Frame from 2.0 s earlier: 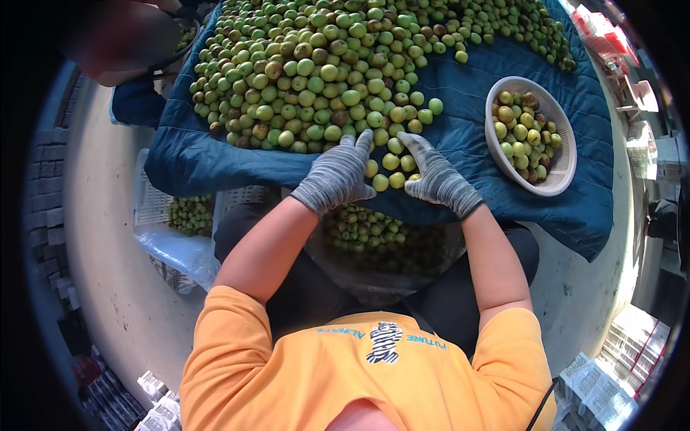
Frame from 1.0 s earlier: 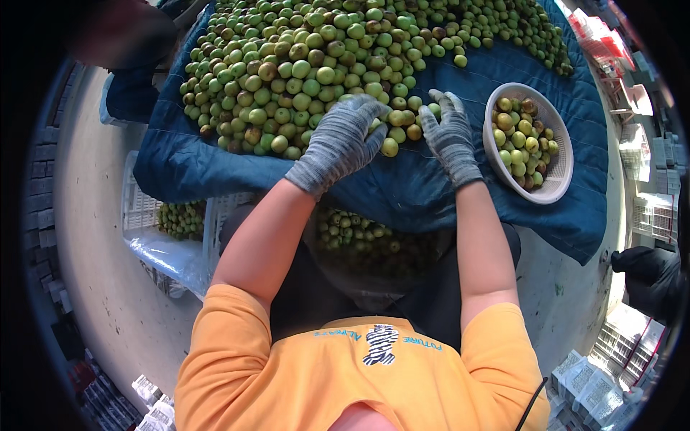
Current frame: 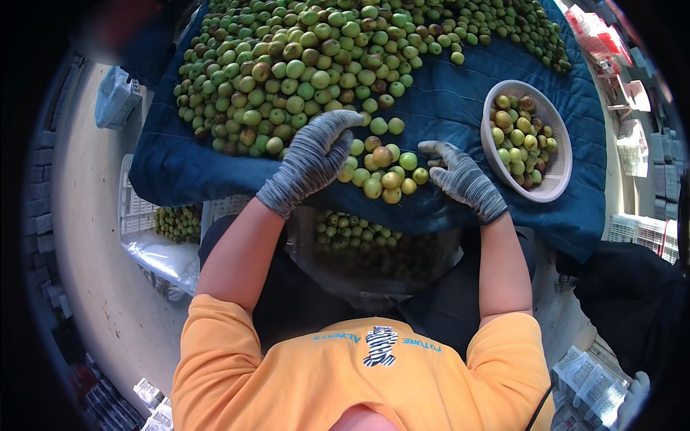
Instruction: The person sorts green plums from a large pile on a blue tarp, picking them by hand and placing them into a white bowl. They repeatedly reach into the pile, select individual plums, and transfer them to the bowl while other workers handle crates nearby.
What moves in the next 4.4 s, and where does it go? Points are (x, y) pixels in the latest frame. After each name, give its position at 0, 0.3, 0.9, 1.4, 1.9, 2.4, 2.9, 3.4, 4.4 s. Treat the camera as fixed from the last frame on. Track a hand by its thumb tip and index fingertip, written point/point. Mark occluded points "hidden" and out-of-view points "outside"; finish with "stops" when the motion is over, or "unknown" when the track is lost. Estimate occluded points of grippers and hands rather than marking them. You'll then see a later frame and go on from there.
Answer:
brownish plum: (382, 156) (385, 163) (393, 175) (414, 162) (148, 204) hidden hidden hidden hidden
small bunch of green plums: (386, 172) (404, 179) (394, 177) (394, 177) (394, 177) (392, 183) (413, 185) (388, 243) hidden
left hand: (353, 140)/(363, 120) (392, 200)/(397, 162) (348, 139)/(356, 127) (403, 157)/(401, 133) (157, 205)/(141, 186) (379, 184)/(380, 158) (383, 192)/(387, 174) (381, 226)/(378, 221) (398, 185)/(398, 161)
right hand: (430, 173)/(422, 147) (425, 192)/(415, 148) (391, 187)/(402, 163) (395, 174)/(411, 150) (429, 166)/(436, 138) (394, 187)/(398, 159) (416, 186)/(414, 162) (399, 258)/(390, 232) (405, 166)/(399, 146)

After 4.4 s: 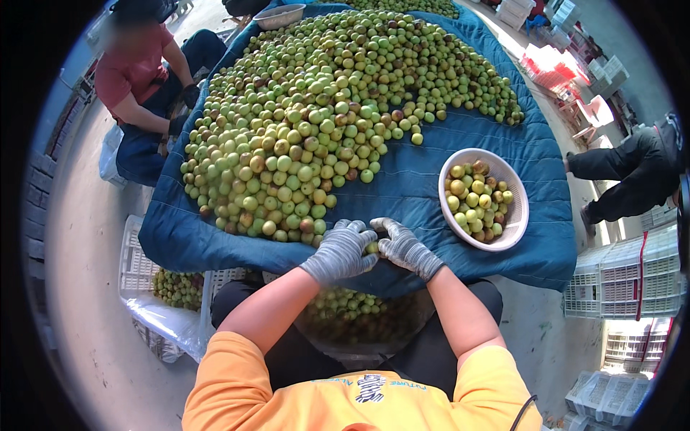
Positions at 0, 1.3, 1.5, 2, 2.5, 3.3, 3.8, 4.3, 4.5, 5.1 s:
left hand: (373, 258)/(372, 238) (365, 256)/(371, 221) (355, 242)/(358, 210) (331, 208)/(333, 200) (336, 208)/(335, 193) (318, 189)/(322, 191) (272, 202)/(278, 191) (310, 223)/(308, 211) (314, 230)/(302, 214) (316, 231)/(308, 209)
right hand: (378, 241)/(373, 225) (373, 235)/(382, 206) (385, 234)/(388, 207) (388, 226)/(391, 208) (381, 234)/(386, 221) (379, 207)/(386, 192) (360, 183)/(368, 173) (342, 192)/(343, 184) (333, 224)/(333, 207) (339, 224)/(341, 222)

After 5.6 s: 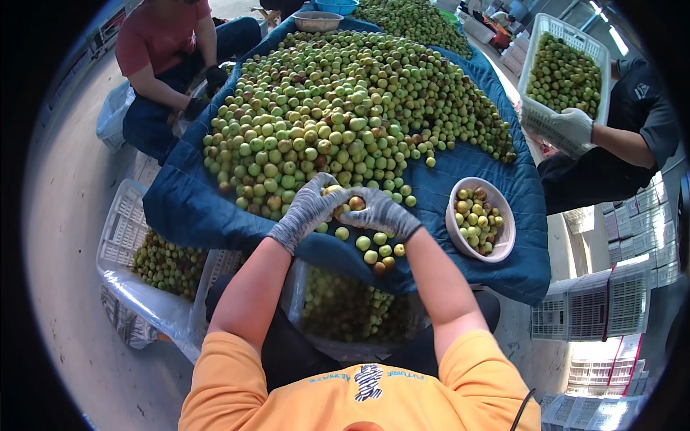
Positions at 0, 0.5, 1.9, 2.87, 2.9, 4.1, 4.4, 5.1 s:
handful of yellow-brown plums: (345, 201) (347, 218) (481, 228) hidden hidden hidden hidden hidden
handful of yellowish plums: hidden hidden hidden hidden hidden hidden (438, 153) (369, 200)
left hand: (346, 193)/(337, 192) (355, 197)/(351, 199) (380, 233)/(378, 202) (382, 244)/(382, 215) (383, 242)/(382, 214) (392, 217)/(390, 195) (386, 183)/(381, 174) (372, 179)/(376, 184)
right hand: (341, 220)/(341, 202) (360, 201)/(348, 194) (501, 232)/(495, 219) (510, 244)/(519, 238) (511, 245)/(521, 239) (446, 158)/(458, 153) (433, 154)/(440, 146) (448, 141)/(457, 134)

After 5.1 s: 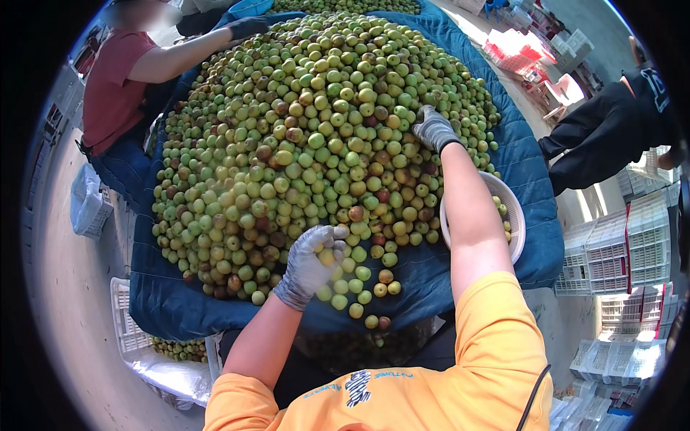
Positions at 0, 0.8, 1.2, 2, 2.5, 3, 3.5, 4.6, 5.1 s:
handful of yellowish plums: (327, 255) (326, 249) (313, 243) (316, 243) (323, 243) (324, 246) (317, 238) (309, 236) (307, 233)
left hand: (323, 230)/(331, 232) (319, 221)/(335, 221) (307, 222)/(317, 209) (308, 226)/(318, 214) (318, 227)/(329, 219) (320, 235)/(332, 228) (307, 218)/(323, 206) (311, 228)/(313, 211) (312, 226)/(314, 207)
right hand: (413, 128)/(422, 115) (378, 105)/(388, 95) (376, 152)/(378, 145) (367, 184)/(362, 161) (448, 102)/(449, 101) (435, 85)/(441, 82) (345, 194)/(349, 172) (425, 52)/(435, 33) (366, 128)/(374, 128)

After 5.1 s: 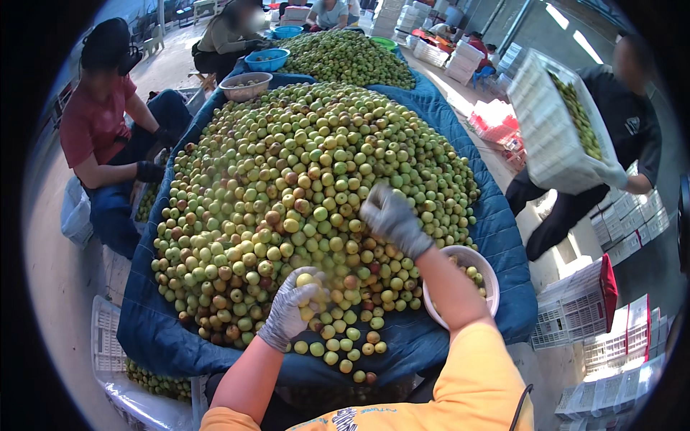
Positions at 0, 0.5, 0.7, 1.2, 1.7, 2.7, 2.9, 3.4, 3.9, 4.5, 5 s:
handful of yellowish plums: (307, 294) (306, 296) (304, 296) (232, 302) hidden hidden hidden hidden hidden hidden hidden
left hand: (313, 289)/(314, 272) (312, 289)/(311, 272) (310, 291)/(310, 273) (221, 301)/(221, 279) (119, 362)/(111, 360) (296, 299)/(268, 257) (310, 306)/(280, 256) unknown
right hand: (365, 206)/(371, 206) (343, 328)/(352, 325) (341, 329)/(354, 329) (343, 324)/(351, 324) (341, 283)/(342, 271) (331, 268)/(338, 250) (358, 285)/(380, 253) (433, 316)/(448, 301) (445, 318)/(450, 305) (407, 141)/(405, 121) (401, 133)/(401, 120)

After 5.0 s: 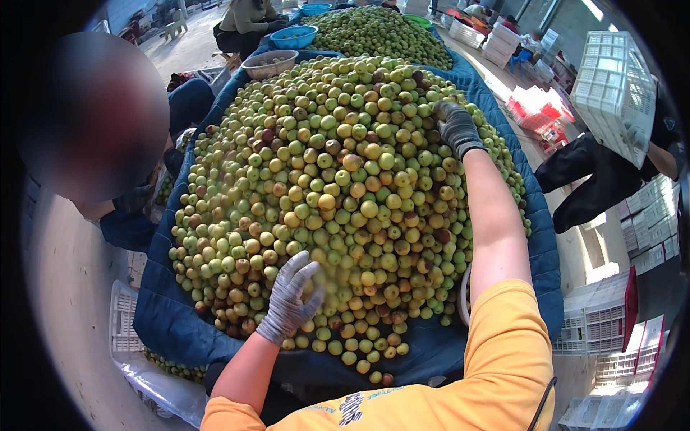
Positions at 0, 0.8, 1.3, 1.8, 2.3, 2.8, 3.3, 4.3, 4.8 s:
left hand: (319, 289)/(315, 265) (313, 280)/(318, 274) (319, 283)/(329, 273) (315, 287)/(318, 280) (312, 291)/(316, 285) (318, 293)/(321, 286) (323, 291)/(325, 284) (323, 284)/(327, 276) (287, 286)/(308, 269)
right hand: (439, 119)/(438, 105) (441, 133)/(445, 123) (407, 189)/(412, 189) (461, 139)/(462, 139) (468, 104)/(475, 104) (426, 101)/(427, 94) (404, 113)/(399, 105) (356, 137)/(370, 131) (299, 308)/(304, 279)

